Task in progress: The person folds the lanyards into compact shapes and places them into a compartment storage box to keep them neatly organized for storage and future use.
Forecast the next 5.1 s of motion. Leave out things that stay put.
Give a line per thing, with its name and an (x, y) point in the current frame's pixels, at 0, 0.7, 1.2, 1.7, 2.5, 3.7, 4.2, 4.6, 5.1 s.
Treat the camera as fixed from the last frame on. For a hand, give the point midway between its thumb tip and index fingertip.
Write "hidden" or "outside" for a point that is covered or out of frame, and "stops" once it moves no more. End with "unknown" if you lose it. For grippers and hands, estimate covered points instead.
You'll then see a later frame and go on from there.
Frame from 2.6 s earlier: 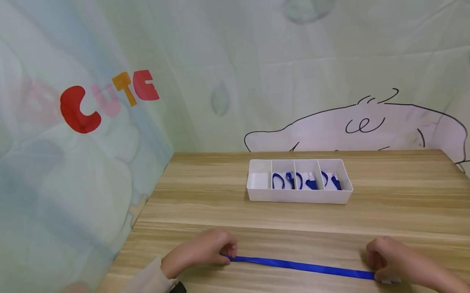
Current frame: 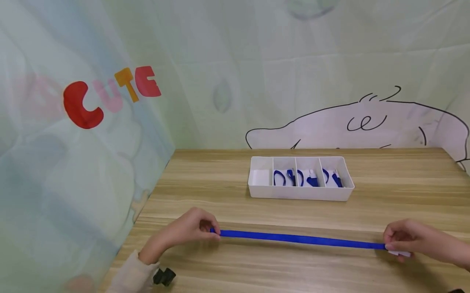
blue lanyard with white clip: (303, 239) (303, 228) (300, 220) (298, 215) (296, 217) (297, 225) (298, 226) (299, 226) (297, 222)
left hand: (211, 235) (208, 216) (205, 209) (203, 205) (209, 198) (231, 193) (244, 191) (257, 191) (272, 190)
right hand: (376, 244) (376, 235) (372, 227) (371, 221) (366, 211) (346, 203) (333, 200) (320, 196) (303, 193)

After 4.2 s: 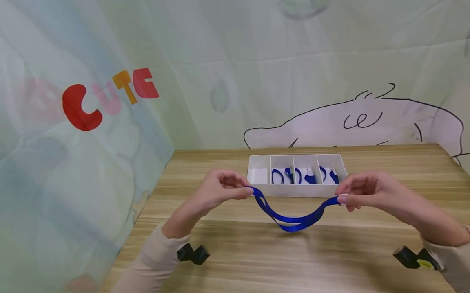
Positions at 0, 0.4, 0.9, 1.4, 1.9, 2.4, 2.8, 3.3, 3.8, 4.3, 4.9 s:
blue lanyard with white clip: (295, 223) (295, 222) (294, 218) (289, 208) (288, 201) (289, 199) (289, 202) (290, 206) (295, 200) (300, 198) (306, 193)
left hand: (242, 189) (254, 189) (269, 188) (276, 188) (279, 185) (280, 183) (281, 186) (285, 194) (289, 202) (292, 207) (281, 209)
right hand: (329, 196) (316, 193) (300, 190) (286, 187) (282, 182) (280, 181) (281, 184) (291, 181) (299, 177) (306, 174) (323, 170)

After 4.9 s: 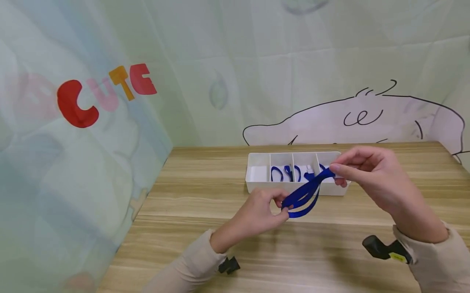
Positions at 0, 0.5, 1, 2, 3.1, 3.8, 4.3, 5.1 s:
blue lanyard with white clip: (305, 192) (313, 191) (320, 188) (316, 191) (312, 188) (308, 183) (304, 183) (301, 184)
left hand: (280, 208) (280, 209) (278, 208) (260, 198) (254, 191) (249, 176) (254, 174) (273, 176)
right hand: (323, 169) (338, 163) (357, 162) (351, 181) (348, 182) (343, 185) (332, 188) (306, 186)

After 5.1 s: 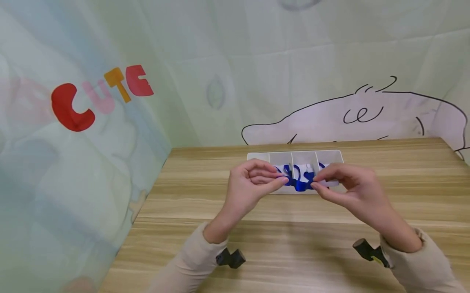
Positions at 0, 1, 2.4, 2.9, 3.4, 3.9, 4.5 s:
blue lanyard with white clip: (300, 185) (294, 175) (291, 172) (292, 171) (292, 173) stops
left hand: (271, 177) (279, 175) (280, 177) (281, 174) (276, 170) (277, 170) (273, 175)
right hand: (305, 187) (289, 180) (283, 183) (286, 178) (291, 178) (298, 179) (303, 177)

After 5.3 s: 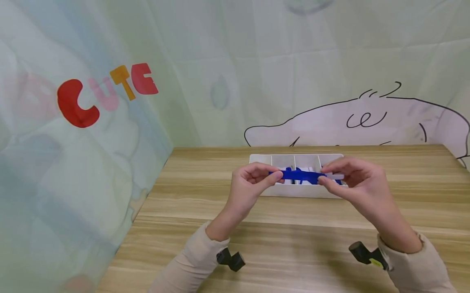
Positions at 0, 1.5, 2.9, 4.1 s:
left hand: (271, 173) (271, 171) (279, 174) (283, 175)
right hand: (312, 175) (300, 180) (295, 180) (292, 177)

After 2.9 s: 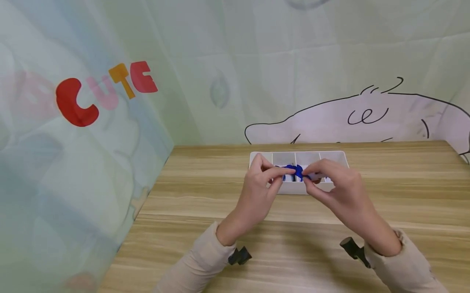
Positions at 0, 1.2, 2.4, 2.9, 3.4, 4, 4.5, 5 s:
blue lanyard with white clip: (298, 172) (298, 168) (299, 171) (298, 182) (299, 185) (300, 192) (302, 184) (303, 176)
left hand: (279, 172) (283, 173) (284, 173) (281, 183) (281, 185) (283, 191) (283, 186) (286, 183)
right hand: (295, 178) (292, 175) (293, 175) (290, 184) (291, 189) (293, 192) (297, 185) (294, 178)

